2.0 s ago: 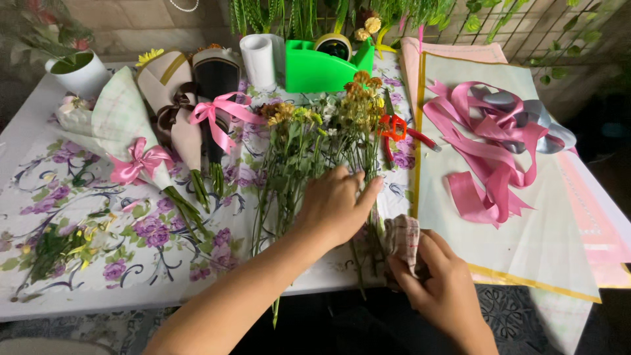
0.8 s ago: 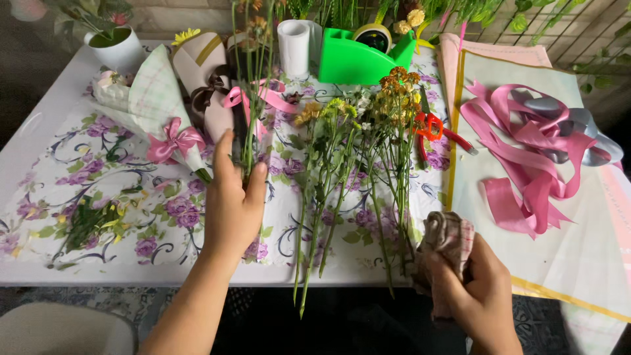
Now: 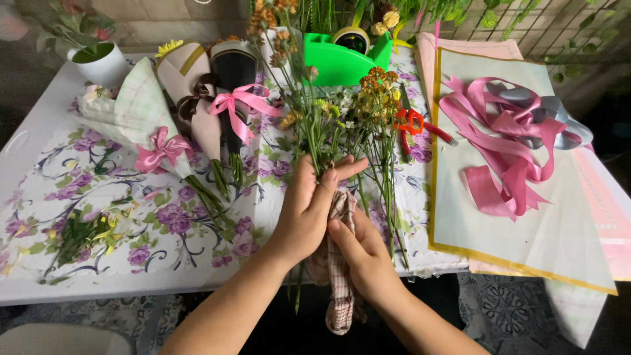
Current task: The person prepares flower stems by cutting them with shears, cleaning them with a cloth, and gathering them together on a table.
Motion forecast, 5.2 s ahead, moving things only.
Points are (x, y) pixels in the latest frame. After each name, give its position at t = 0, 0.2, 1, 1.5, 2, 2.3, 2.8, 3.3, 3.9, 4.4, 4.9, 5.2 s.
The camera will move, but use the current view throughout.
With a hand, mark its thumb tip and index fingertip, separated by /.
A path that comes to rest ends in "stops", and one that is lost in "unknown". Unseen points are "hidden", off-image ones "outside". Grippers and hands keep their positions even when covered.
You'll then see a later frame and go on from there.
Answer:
plaid cloth: (337, 261) (340, 270) (477, 283) (463, 268) (450, 267) (444, 270) (327, 246) (349, 304) (464, 264) (428, 253) (419, 270) (329, 252)
orange flower stem: (304, 123) (311, 118) (386, 152) (383, 162) (383, 162) (383, 162) (383, 162) (383, 162) hidden hidden hidden hidden
leafy yellow flower stem: (295, 148) (295, 148) (295, 148) (295, 148) (289, 179) (266, 158) (279, 125) (237, 94) (382, 155) (377, 170) (377, 170) hidden
green flower stem: (323, 133) (323, 133) (323, 133) (323, 133) (323, 133) (323, 133) (323, 133) (323, 133) (323, 133) (312, 183) (277, 151) (311, 127)
left hand: (334, 173)/(337, 179) (336, 159)/(333, 169) (390, 170)/(376, 179) (354, 178)/(342, 193) (285, 199)/(280, 209) (270, 167)/(272, 185) (306, 164)/(310, 178) (225, 79)/(240, 92) (385, 168)/(368, 153) (315, 197)/(295, 207) (281, 155)/(290, 170) (318, 155)/(317, 165)
right hand: (335, 222)/(322, 197) (348, 231)/(339, 237) (531, 272)/(504, 243) (493, 253)/(478, 233) (475, 250)/(460, 238) (481, 254)/(467, 235) (323, 234)/(315, 207) (352, 329)/(332, 311) (471, 270)/(465, 239) (422, 262)/(420, 251) (455, 243)/(436, 236) (325, 228)/(320, 199)

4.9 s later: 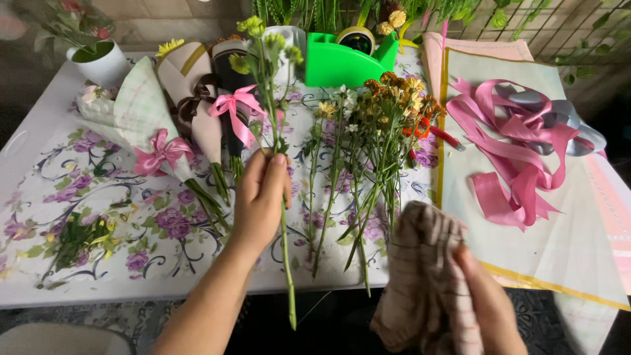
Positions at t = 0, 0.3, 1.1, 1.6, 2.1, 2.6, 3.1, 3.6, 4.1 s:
plaid cloth: (424, 281) (331, 265) (453, 315) (397, 248) (381, 241) (379, 240) (367, 247) (340, 267) (384, 243)
green flower stem: (278, 163) (315, 145) (370, 132) (403, 169) (341, 166) stops
white flower stem: (334, 173) (334, 173) (334, 173) (334, 173) (346, 167) (294, 161) (333, 155) (302, 135) (289, 133)
pale yellow flower stem with bud: (314, 168) (314, 168) (314, 168) (314, 168) (324, 161) (286, 155) (345, 132) (308, 122) (298, 122)
left hand: (283, 162)/(292, 178) (321, 165)/(319, 173) (361, 125)/(358, 137) (381, 156)/(373, 168) (335, 192)/(309, 192) (288, 179)/(286, 186) (344, 167)/(363, 168) (315, 144)/(328, 145) (299, 137)/(319, 139)
right hand: (461, 255)/(441, 246) (327, 240)/(322, 208) (483, 345)/(451, 299) (385, 266)/(387, 253) (358, 259)/(371, 252) (360, 257)/(373, 250) (379, 201)/(372, 174) (337, 226)/(332, 229) (405, 221)/(403, 192)

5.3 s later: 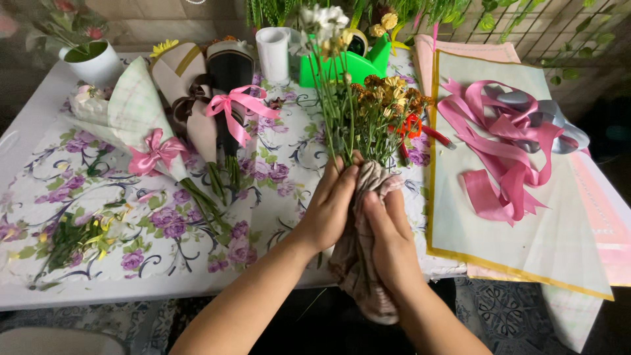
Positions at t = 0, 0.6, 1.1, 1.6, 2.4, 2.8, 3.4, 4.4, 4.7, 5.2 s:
plaid cloth: (365, 242) (364, 271) (548, 178) (477, 182) (496, 158) stops
red-handled pruning shears: (421, 134) (421, 134) (421, 134) (421, 134) (421, 134) (420, 134) (441, 130) (448, 101) (451, 95) (414, 103)
green flower stem: (339, 159) (339, 159) (339, 159) (339, 159) (315, 148) (319, 153) stops
white flower stem: (333, 133) (328, 122) (307, 133) (321, 142) (309, 131) (316, 144) (291, 126) (289, 137) (282, 122) (282, 122)
pale yellow flower stem with bud: (346, 133) (337, 118) (309, 134) (312, 145) (306, 136) (306, 147) (273, 138) (269, 131) (280, 94) (331, 95)
bunch of orange and yellow flowers: (381, 148) (381, 148) (381, 148) (381, 148) (343, 147) (351, 153) stops
left hand: (350, 164)/(366, 170) (337, 138)/(349, 140) (310, 130)/(312, 145) (339, 152)/(312, 150) (336, 153)/(309, 138) (318, 173)/(312, 169) (286, 131)/(292, 147) (273, 138)/(274, 149) (281, 122)/(275, 101) (313, 137)/(317, 116)
right hand: (372, 198)/(368, 168) (366, 230)/(354, 219) (602, 161)/(606, 146) (465, 135)/(471, 143) (361, 158)/(364, 139) (401, 151)/(435, 126) (440, 157)/(465, 111) (446, 109)/(452, 93) (448, 113)/(442, 105) (398, 139)/(440, 79)

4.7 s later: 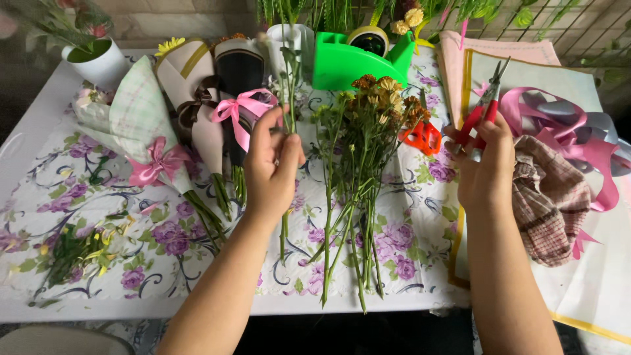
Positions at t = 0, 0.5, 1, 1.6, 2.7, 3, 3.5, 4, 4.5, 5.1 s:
red-handled pruning shears: (485, 108) (443, 119) (418, 126) (403, 135) (443, 120) (429, 129) (429, 130) (425, 134) (421, 135) (427, 131)
pale yellow flower stem with bud: (291, 108) (349, 112) (377, 113) (372, 109) (364, 115) (371, 119) (386, 125) (386, 128) (386, 128) (382, 123)
left hand: (292, 138)/(285, 115) (327, 158)/(331, 133) (342, 169)/(349, 143) (341, 167)/(348, 142) (331, 164)/(339, 146) (331, 166)/(347, 152) (336, 173)/(351, 160) (336, 172)/(351, 162) (333, 169)/(348, 158) (327, 165)/(343, 155)
right hand: (482, 130)/(475, 120) (423, 161)/(476, 94) (402, 170)/(454, 106) (402, 167)/(434, 115) (426, 149)/(483, 101) (417, 158)/(465, 107) (425, 144)/(470, 116) (425, 147)/(462, 122) (428, 151)/(455, 121) (428, 150)/(458, 114)

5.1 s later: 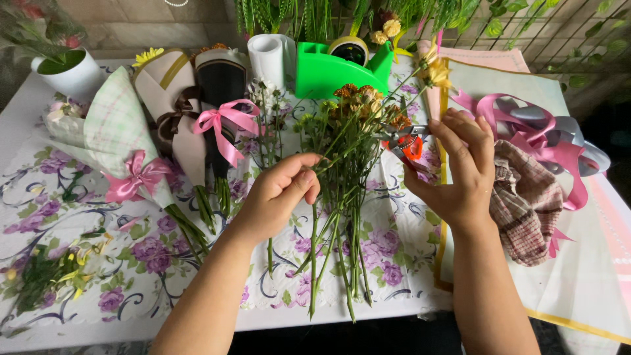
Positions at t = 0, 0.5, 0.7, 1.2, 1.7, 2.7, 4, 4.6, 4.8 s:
red-handled pruning shears: (405, 140) (398, 144) (398, 143) (420, 131) (405, 146) (411, 140) (398, 149) stops
pale yellow flower stem with bud: (362, 133) (362, 132) (362, 132) (358, 125) (341, 120) (353, 116) (367, 148) stops
left hand: (309, 176)/(324, 165) (309, 176)/(325, 165) (310, 175)/(324, 165) (305, 172)/(317, 161) (308, 170)/(308, 159) (300, 163)/(309, 155) (320, 183)/(333, 181) stops
right hand: (407, 158)/(433, 124) (403, 162)/(425, 128) (404, 162)/(424, 131) (411, 155)/(441, 124) (401, 180)/(446, 127) (404, 171)/(446, 124) (393, 165)/(431, 135) (396, 162)/(423, 138) (397, 164)/(425, 140)

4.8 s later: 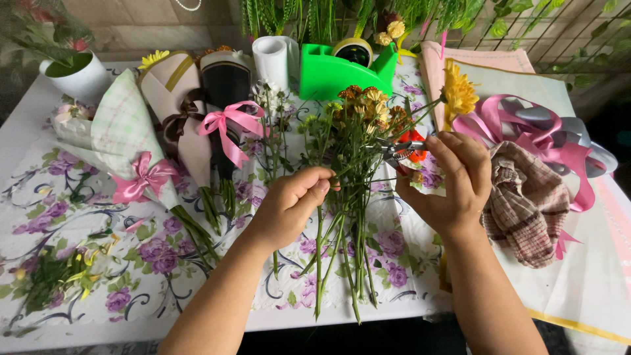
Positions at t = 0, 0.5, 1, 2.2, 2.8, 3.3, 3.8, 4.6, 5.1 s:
red-handled pruning shears: (399, 152) (399, 149) (434, 128) (470, 112) (485, 117) (480, 122) (493, 119) (411, 145) (405, 149)
pale yellow flower stem with bud: (373, 151) (367, 147) (347, 127) (279, 153) (285, 166) (283, 108) (305, 100) (369, 129) (372, 131)
left hand: (323, 186)/(335, 184) (320, 184)/(335, 181) (308, 170)/(315, 165) (282, 158)/(275, 165) (308, 185)/(294, 189) (289, 156)/(289, 153) (299, 161)/(311, 157) (323, 178)/(338, 187) (324, 180)/(337, 191)
right hand: (403, 164)/(431, 141) (407, 162)/(430, 141) (417, 153)/(461, 119) (435, 149)/(482, 109) (521, 132)/(455, 131) (495, 136)/(444, 117) (490, 135)/(465, 130) (395, 180)/(439, 124) (396, 174)/(434, 129)

